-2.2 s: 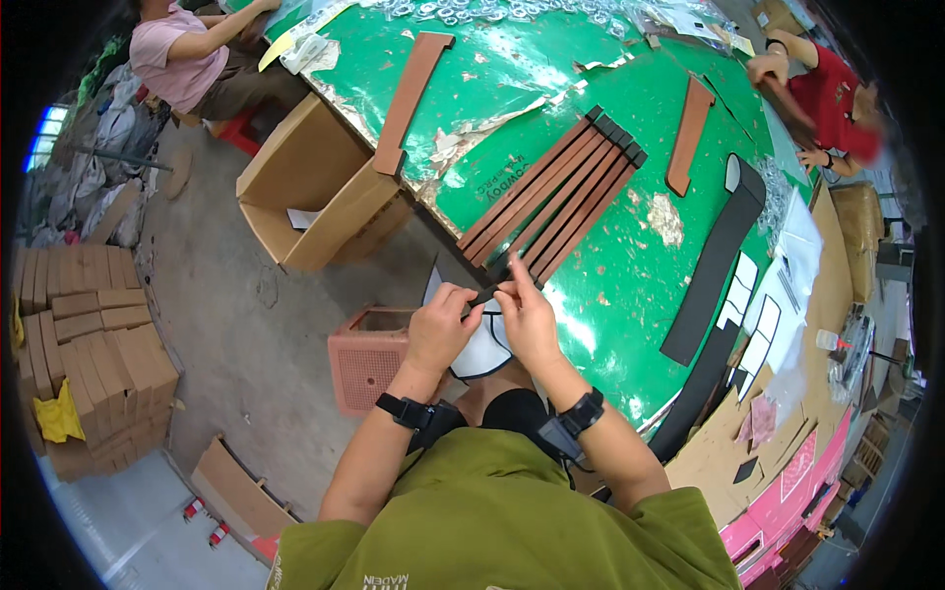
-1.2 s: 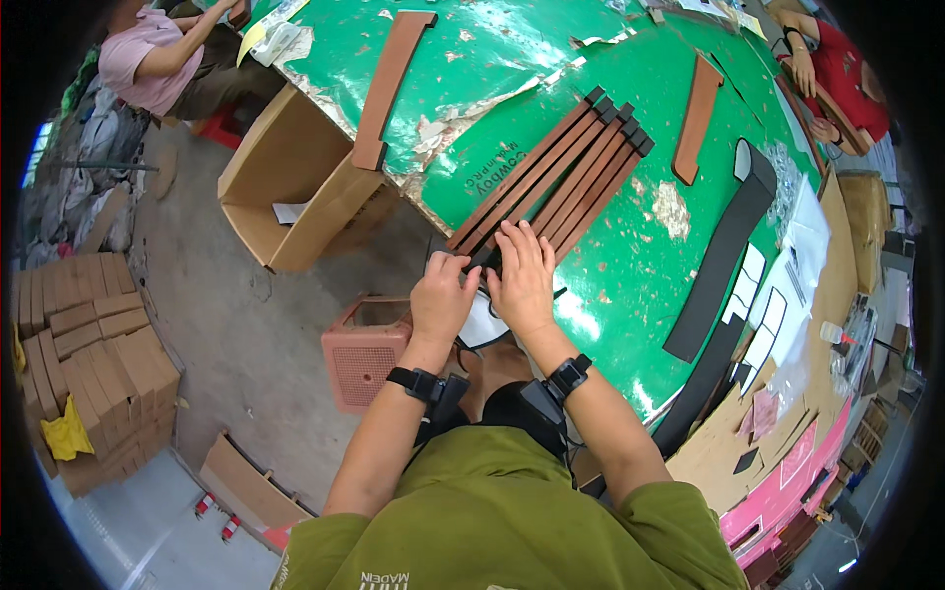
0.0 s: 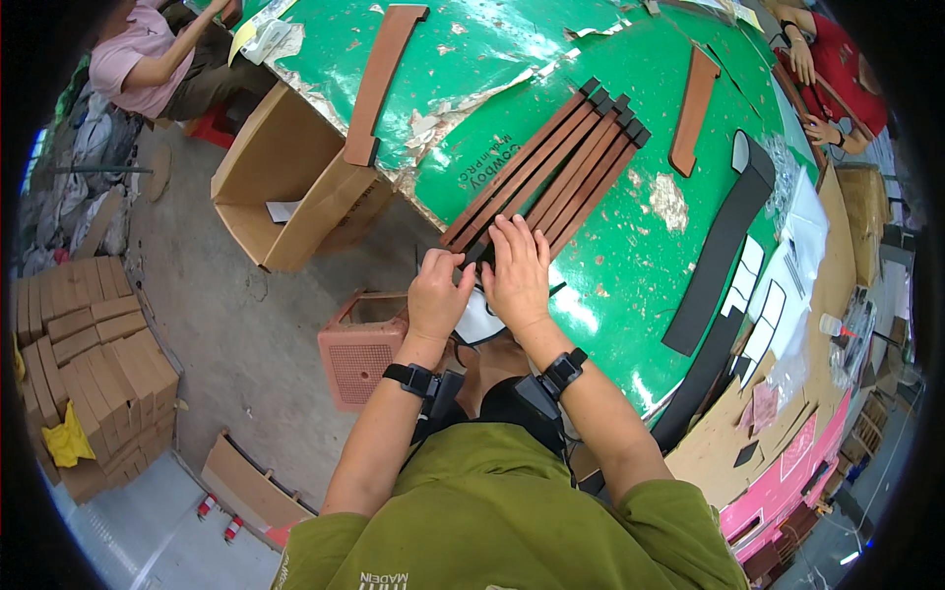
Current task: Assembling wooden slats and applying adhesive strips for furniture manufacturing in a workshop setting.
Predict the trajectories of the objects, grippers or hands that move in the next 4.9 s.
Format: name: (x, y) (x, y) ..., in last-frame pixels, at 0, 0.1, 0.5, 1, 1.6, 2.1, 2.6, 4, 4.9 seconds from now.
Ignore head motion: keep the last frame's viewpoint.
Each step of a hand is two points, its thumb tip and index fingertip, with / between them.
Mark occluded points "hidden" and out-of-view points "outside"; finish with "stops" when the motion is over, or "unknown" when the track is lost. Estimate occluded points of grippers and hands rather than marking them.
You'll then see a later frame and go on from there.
bunch of brown wooden slats: (591, 180) (591, 180) (591, 180) (591, 180) (591, 180) (570, 201) (579, 206) (696, 102) (698, 114)
brown wooden slat: (694, 111) (694, 111) (694, 111) (694, 111) (694, 111) (694, 111) (694, 111) hidden (706, 174)
left hand: (470, 268)/(460, 260) (469, 268)/(459, 260) (469, 267)/(461, 261) (471, 269)/(461, 259) (465, 269)/(456, 261) (465, 269)/(454, 259) (464, 272)/(452, 262) (449, 293)/(437, 280) (448, 287)/(435, 275)
right hand: (487, 266)/(496, 228) (487, 266)/(495, 228) (488, 265)/(495, 229) (488, 269)/(474, 239) (486, 263)/(497, 218) (551, 197)/(607, 184) (560, 204)/(611, 188) (671, 109)/(708, 108) (681, 170)/(708, 175)

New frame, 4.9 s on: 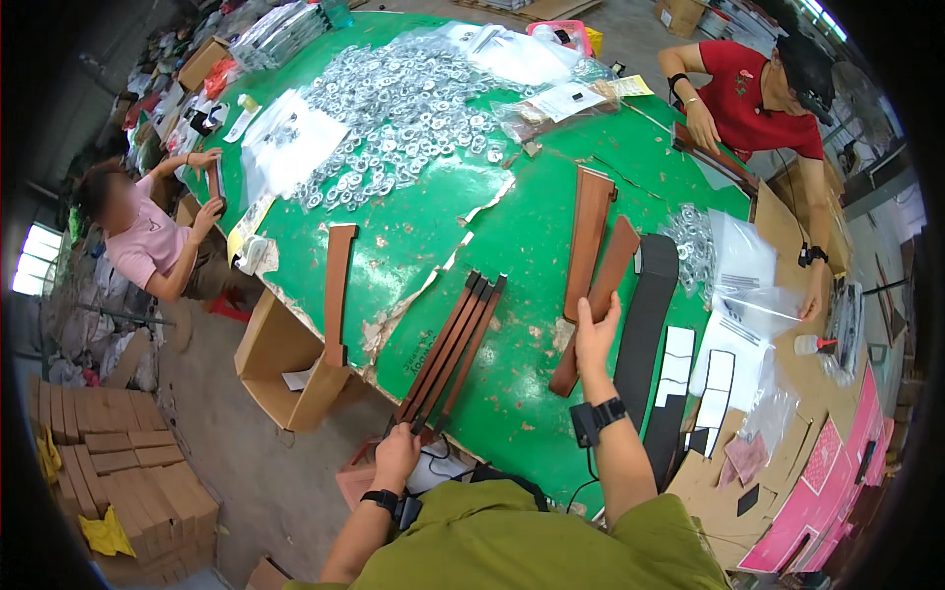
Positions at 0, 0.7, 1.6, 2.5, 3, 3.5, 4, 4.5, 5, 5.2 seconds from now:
black adhesive foam sheet with white backing: (434, 466) hidden (394, 456) (358, 450) (343, 424) (392, 460) (427, 489) (425, 471) (359, 489) (426, 486)
brown wooden slat: (596, 302) (489, 354) (445, 305) (364, 295) (335, 297) stops
pair of brown wooden slats: (465, 353) (465, 354) (438, 313) (367, 297) (344, 298) stops
left hand: (418, 438)/(407, 431) (439, 441)/(429, 434) (378, 440)/(380, 433) (347, 433)/(346, 423) (326, 396)/(333, 396) (360, 426)/(360, 423) (416, 450)/(417, 435) (416, 441)/(413, 433) (417, 454)/(413, 437) (423, 447)/(415, 437)
right hand: (578, 304)/(611, 293) (480, 362)/(510, 349) (451, 305)/(466, 288) (363, 301)/(386, 289) (351, 437)/(345, 423) (408, 442)/(400, 415) (433, 484)/(424, 467) (421, 498)/(412, 496) (447, 423)/(448, 416) (433, 425)/(434, 418)

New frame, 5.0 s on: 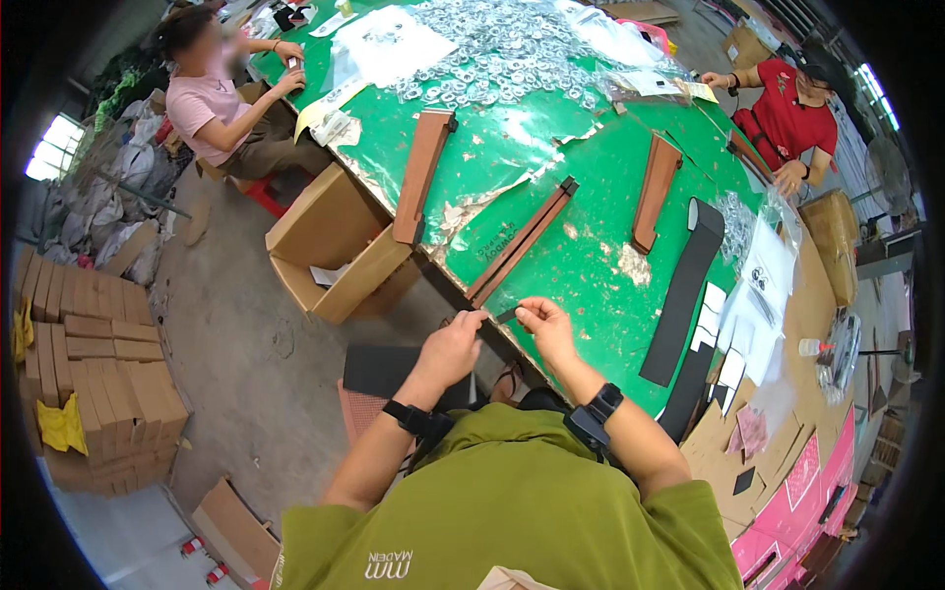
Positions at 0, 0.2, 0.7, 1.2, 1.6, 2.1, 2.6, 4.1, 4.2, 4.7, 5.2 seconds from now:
black adhesive foam sheet with white backing: (402, 372) (478, 378) (474, 372) (478, 360) (493, 357) (490, 354) (489, 352) (487, 355) (489, 351) (488, 353) (481, 358)
left hand: (479, 338)/(480, 317) (485, 333)/(480, 320) (484, 330)/(474, 323) (483, 323)/(474, 315) (491, 318)/(483, 309) (486, 318)/(479, 311) (485, 317)/(477, 309) (483, 318)/(475, 310) (484, 319)/(475, 311) (482, 322)/(472, 317) (472, 320)/(463, 316)
right hand: (516, 310)/(517, 304) (495, 315)/(496, 310) (498, 318)/(499, 306) (517, 287)/(508, 274) (515, 289)/(512, 286) (510, 289)/(506, 286) (505, 289)/(503, 287) (502, 305)/(487, 294) (504, 307)/(486, 297) (505, 307)/(488, 296) (496, 304)/(486, 290)

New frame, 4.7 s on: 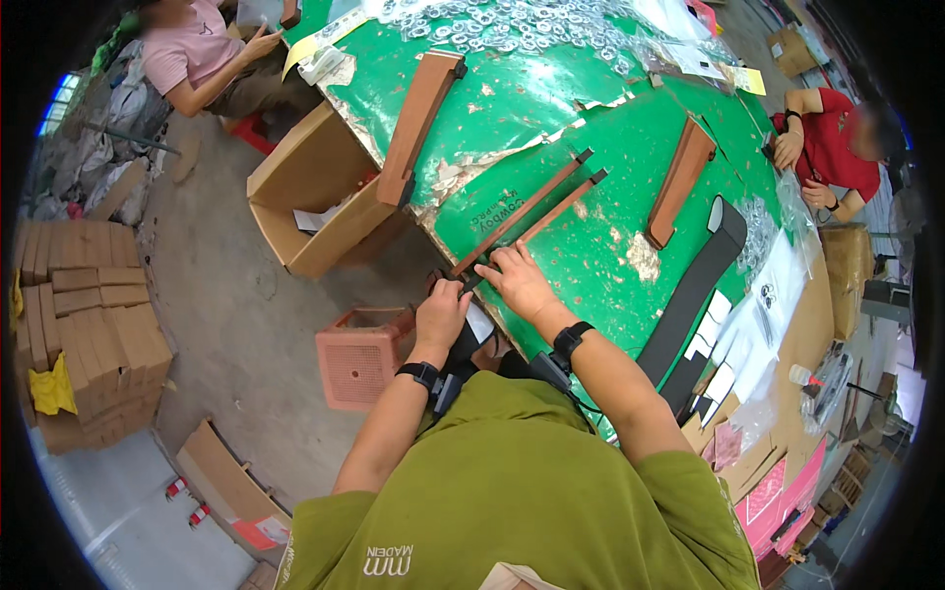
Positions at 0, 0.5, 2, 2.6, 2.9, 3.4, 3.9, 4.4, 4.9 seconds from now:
black adhesive foam sheet with white backing: (472, 330) (464, 335) (420, 345) (443, 324) (452, 318) stops
left hand: (470, 296)/(459, 289) (459, 293)/(450, 287) (433, 307)/(427, 294) (460, 284)/(451, 274) (463, 277)/(455, 268) stops
right hand: (497, 282)/(479, 268) (486, 280)/(478, 263) (462, 308)/(466, 297) (493, 260)/(495, 237) (497, 266)/(492, 237) (495, 264)/(490, 236) (496, 266)/(493, 238) (495, 266)/(491, 237) (496, 269)/(472, 247)

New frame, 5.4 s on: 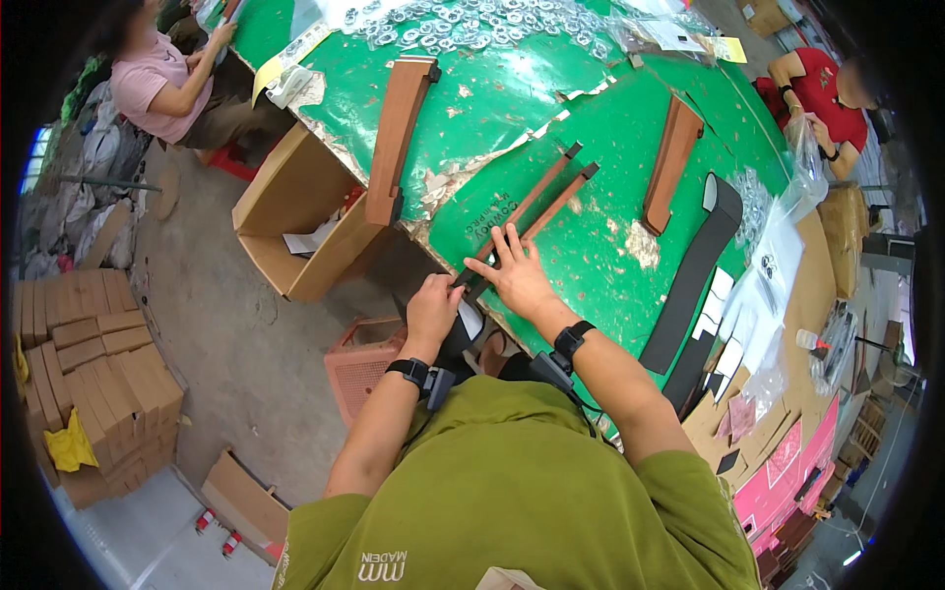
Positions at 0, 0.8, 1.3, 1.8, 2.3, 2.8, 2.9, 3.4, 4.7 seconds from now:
black adhesive foam sheet with white backing: (464, 327) (469, 349) (438, 343) (372, 347) (383, 296) (565, 288) (605, 308) (709, 360) (722, 249)
brown wooden slat: (539, 224) (539, 222) (571, 220) (671, 168) (678, 162) (684, 173) (684, 173) (684, 173) (660, 141)
brown wooden slat: (520, 211) (530, 216) (564, 213) (665, 160) (677, 156) (684, 169) (684, 169) (684, 169) (654, 133)
left hand: (460, 290)/(450, 281) (471, 304)/(467, 293) (422, 305)/(423, 288) (348, 316)/(345, 306) (356, 255)/(356, 244) (535, 170)/(533, 168) (580, 200)/(579, 192) (542, 241)/(536, 218) (636, 192)/(620, 147)
right hand: (501, 275)/(467, 260) (498, 239)/(551, 226) (556, 237)/(579, 220) (648, 174)/(693, 188) (645, 186)/(685, 179) (473, 352)/(490, 302) (510, 327)/(529, 299) (683, 344)/(706, 349) (684, 139)/(692, 129)

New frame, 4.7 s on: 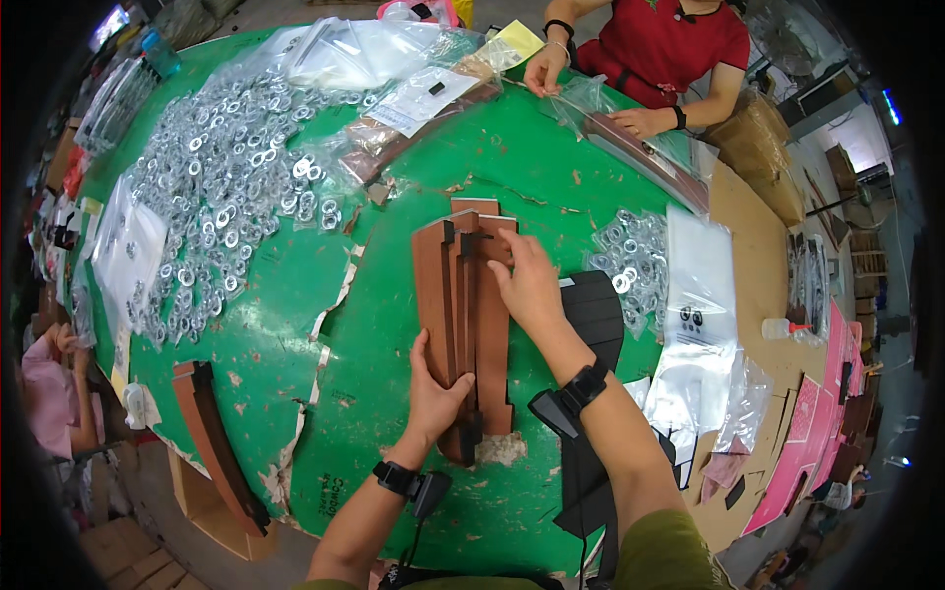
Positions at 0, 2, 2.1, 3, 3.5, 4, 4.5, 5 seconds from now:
bunch of brown wooden slats: (471, 327) (452, 356) (452, 357) (458, 359) (463, 351) (494, 316) (493, 317) (485, 303)
brown wooden slat: (447, 327) (436, 353) (436, 353) (442, 354) (452, 351) (500, 315) (505, 320) (500, 310)
brown wooden slat: (431, 324) (424, 349) (423, 350) (432, 350) (438, 347) (503, 312) (513, 317) (508, 307)
left hand: (468, 376)/(423, 329) (456, 422)/(420, 367) (456, 422)/(420, 367) (457, 420)/(421, 361) (462, 419)/(426, 365) (514, 388)/(479, 335) (528, 409)/(476, 348) (541, 416)/(487, 361)
right hand: (499, 261)/(504, 238) (477, 276)/(475, 245) (477, 276)/(475, 245) (494, 281)/(481, 246) (503, 311)/(521, 276) (513, 323)/(523, 313) stops

